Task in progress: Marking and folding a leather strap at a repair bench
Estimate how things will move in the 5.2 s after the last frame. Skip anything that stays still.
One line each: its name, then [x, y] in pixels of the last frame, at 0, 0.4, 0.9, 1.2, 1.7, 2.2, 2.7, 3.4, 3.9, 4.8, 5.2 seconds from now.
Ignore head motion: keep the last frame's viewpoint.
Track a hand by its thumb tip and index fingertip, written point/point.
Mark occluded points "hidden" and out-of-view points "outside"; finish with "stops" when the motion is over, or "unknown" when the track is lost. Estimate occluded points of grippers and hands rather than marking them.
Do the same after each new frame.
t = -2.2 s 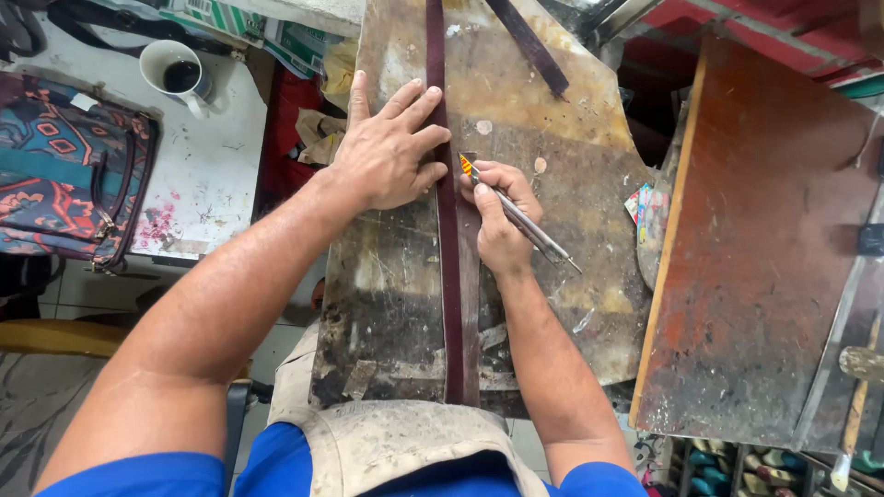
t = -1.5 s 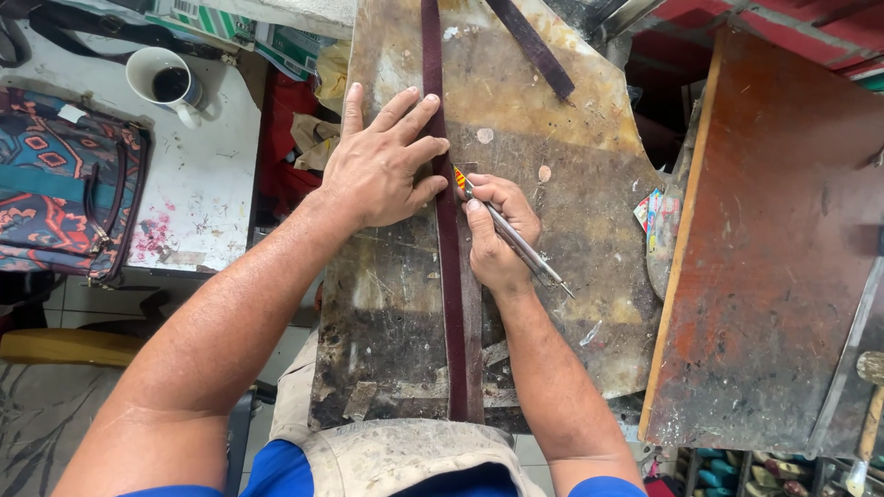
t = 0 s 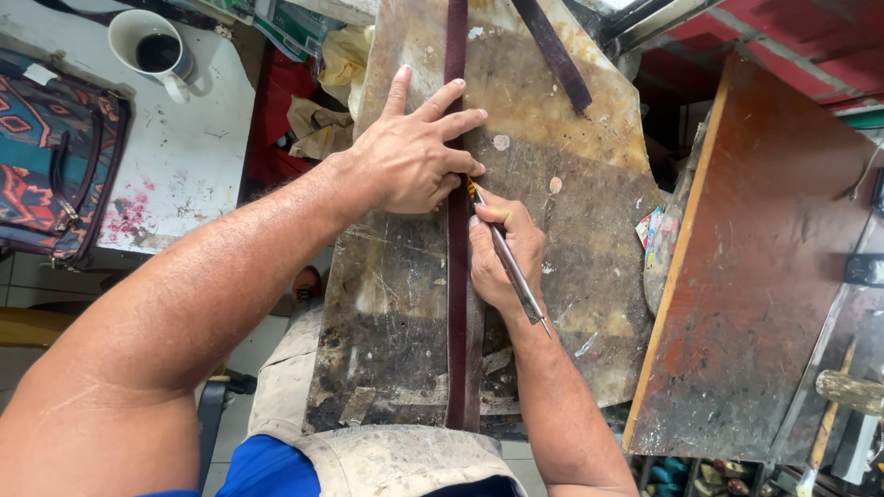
long maroon leather strap: [457, 221] [458, 216] [457, 217] [458, 220] [459, 230] [459, 243] [458, 254] [456, 276] [457, 255] [456, 264] [457, 270]
metal craft knife with yellow tip: [506, 257] [506, 258] [506, 270] [507, 275] [507, 290] [507, 305] [505, 328] [503, 343] [502, 355] [504, 390] [504, 404]
left hand: [460, 183]/[482, 174] [458, 184]/[482, 175] [457, 186]/[481, 176] [458, 200]/[480, 175] [465, 214]/[482, 174] [468, 235]/[482, 168] [466, 251]/[481, 165] [434, 213]/[497, 175] [460, 272]/[469, 225] [462, 308]/[469, 225] [467, 327]/[471, 223]
right hand: [477, 218]/[476, 211] [477, 222]/[477, 216] [476, 233]/[478, 230] [476, 236]/[478, 233] [473, 251]/[478, 252] [477, 269]/[479, 267] [475, 288]/[479, 290] [478, 307]/[481, 305] [479, 316]/[479, 314] [475, 348]/[480, 348] [474, 362]/[479, 364]

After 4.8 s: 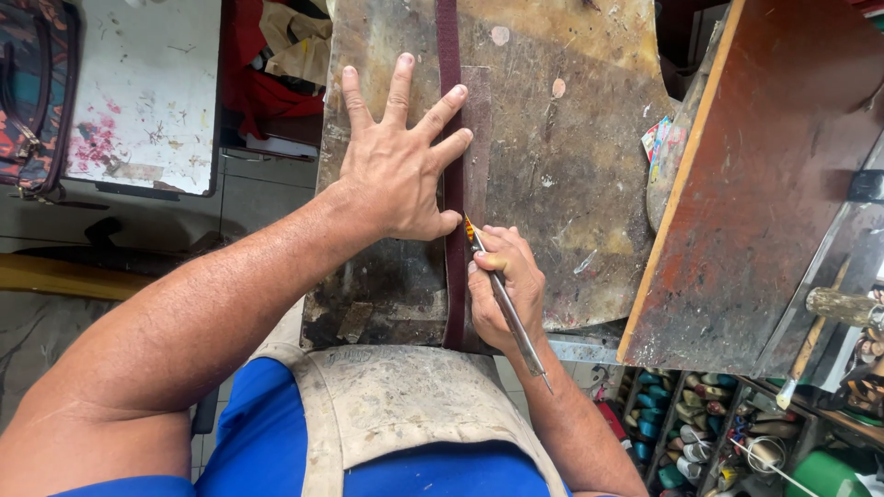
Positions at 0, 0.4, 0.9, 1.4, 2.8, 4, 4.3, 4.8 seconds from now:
long maroon leather strap: [453, 177] [454, 183] [458, 191] [454, 205] [455, 227] [456, 214] [453, 184] [449, 159]
metal craft knife with yellow tip: [504, 302] [504, 316] [506, 330] [504, 337] [502, 377] [563, 380] [508, 364] [488, 358]
left hand: [461, 222]/[466, 134] [465, 242]/[468, 132] [469, 250]/[481, 109] [465, 259]/[466, 188] [468, 297]/[468, 186] [474, 237]/[461, 147] [469, 38]/outside outside
right hand: [474, 263]/[480, 262] [473, 276]/[479, 278] [477, 289]/[481, 291] [478, 298]/[482, 300] [474, 333]/[482, 338] [543, 359]/[549, 348] [477, 337]/[483, 323] [454, 328]/[470, 324]

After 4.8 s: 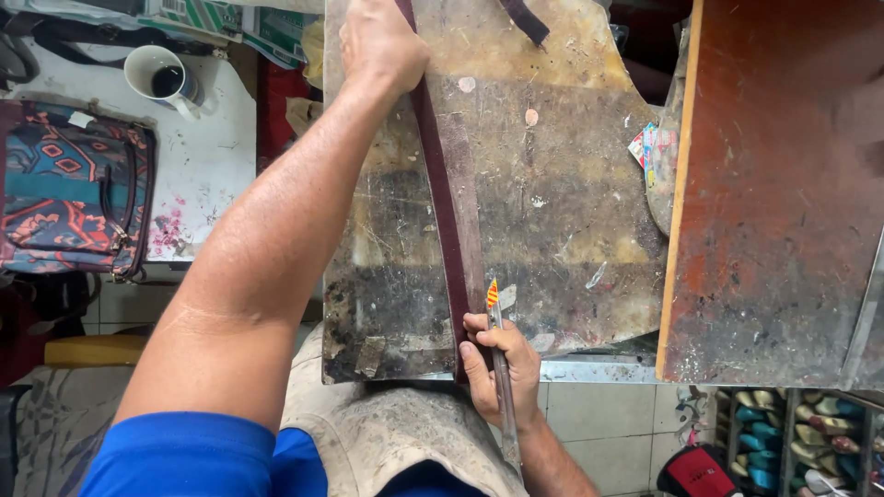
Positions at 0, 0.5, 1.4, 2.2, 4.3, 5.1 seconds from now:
long maroon leather strap: [439, 191] [439, 186] [444, 185] [448, 223] hidden [453, 174]
metal craft knife with yellow tip: [501, 373] [501, 347] [487, 140] [631, 216] [619, 129] outside
left hand: [390, 56]/[396, 39] [406, 29]/[410, 20] [411, 99]/[441, 101] [416, 117]/[428, 74] unknown
right hand: [466, 346]/[479, 340] [471, 313]/[484, 313] [477, 129]/[472, 120] [617, 189]/[630, 190] [615, 117]/[617, 110] outside

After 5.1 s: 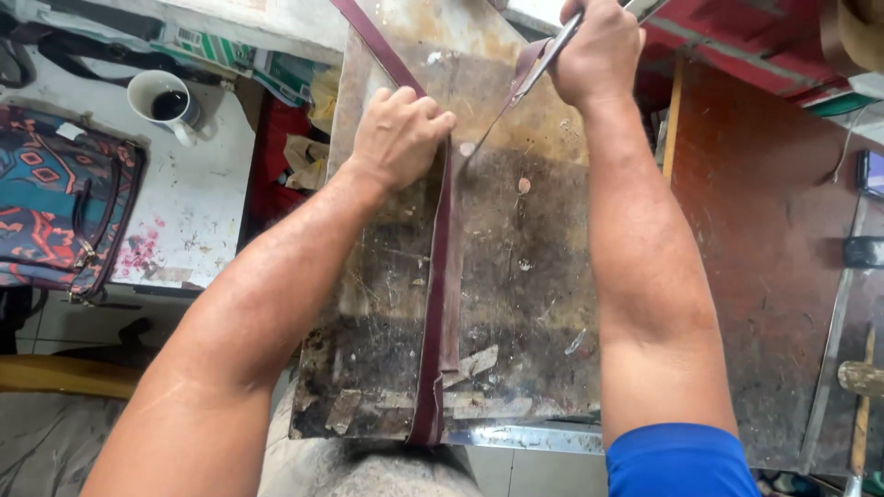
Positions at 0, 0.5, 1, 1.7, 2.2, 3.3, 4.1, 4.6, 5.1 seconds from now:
long maroon leather strap: [442, 228] [430, 247] [415, 271] [415, 245] [415, 225] [417, 217] stops
metal craft knife with yellow tip: [555, 48] [511, 344] [428, 446] [485, 255] [471, 193] [466, 191] [458, 213] [459, 226] [458, 243]
right hand: [526, 23]/[565, 23] [478, 332]/[484, 332] [380, 453]/[408, 433] [449, 222]/[437, 215] [436, 163]/[436, 156] [434, 159]/[432, 151] [432, 182]/[433, 174] [431, 197]/[434, 190] [432, 212]/[433, 205]

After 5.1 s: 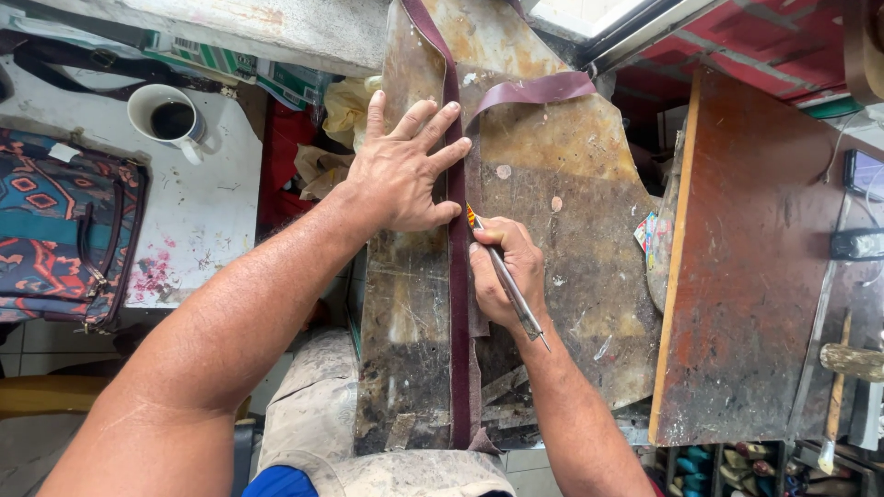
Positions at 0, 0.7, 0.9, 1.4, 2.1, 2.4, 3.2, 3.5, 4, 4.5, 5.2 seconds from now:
long maroon leather strap: [459, 246] [458, 256] [457, 257] [455, 262] [455, 271] [455, 267] [455, 274] [455, 276] [455, 281] [454, 287] [456, 299]
metal craft knife with yellow tip: [504, 276] [504, 304] [503, 309] [501, 332] [503, 343] [502, 355] [501, 386] [502, 391] [501, 402] [513, 397] [531, 358]
left hand: [456, 212]/[462, 148] [463, 238]/[467, 142] [465, 244]/[465, 142] [464, 254]/[465, 141] [458, 255]/[457, 231] [456, 271]/[460, 225] [461, 303]/[465, 220] [465, 309]/[465, 218] [462, 317]/[465, 218] [463, 332]/[466, 217] [479, 364]/[459, 276]
right hand: [477, 246]/[478, 239] [476, 272]/[477, 264] [477, 277]/[477, 270] [475, 299]/[475, 292] [477, 311]/[476, 303] [477, 321]/[475, 313] [476, 349]/[476, 345] [476, 356]/[477, 351] [477, 366]/[477, 360] [485, 375]/[483, 367] [493, 345]/[488, 342]

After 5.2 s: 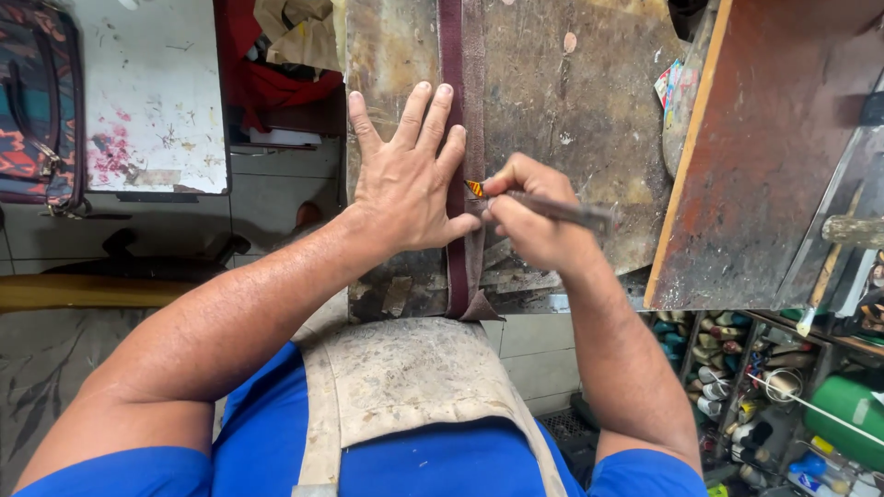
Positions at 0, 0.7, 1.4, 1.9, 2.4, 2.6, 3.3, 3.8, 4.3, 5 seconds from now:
long maroon leather strap: [454, 155] [456, 155] [457, 160] [462, 169] [458, 160] [460, 155] [458, 148] [456, 144] [456, 149] [451, 136]
metal craft knife with yellow tip: [539, 206] [511, 273] [523, 283] [530, 186] [559, 129] [608, 106] [636, 146] [636, 146] [636, 146] hidden
left hand: [480, 225]/[457, 128] [457, 196]/[459, 128] [460, 196]/[461, 130] [453, 204]/[456, 144] [466, 248]/[454, 183] stops
right hand: [496, 200]/[490, 197] [480, 242]/[482, 236] [485, 255]/[482, 250] [503, 192]/[513, 183] [543, 131]/[543, 113] [602, 112]/[609, 90] [478, 26]/outside outside [506, 65]/[489, 36] outside

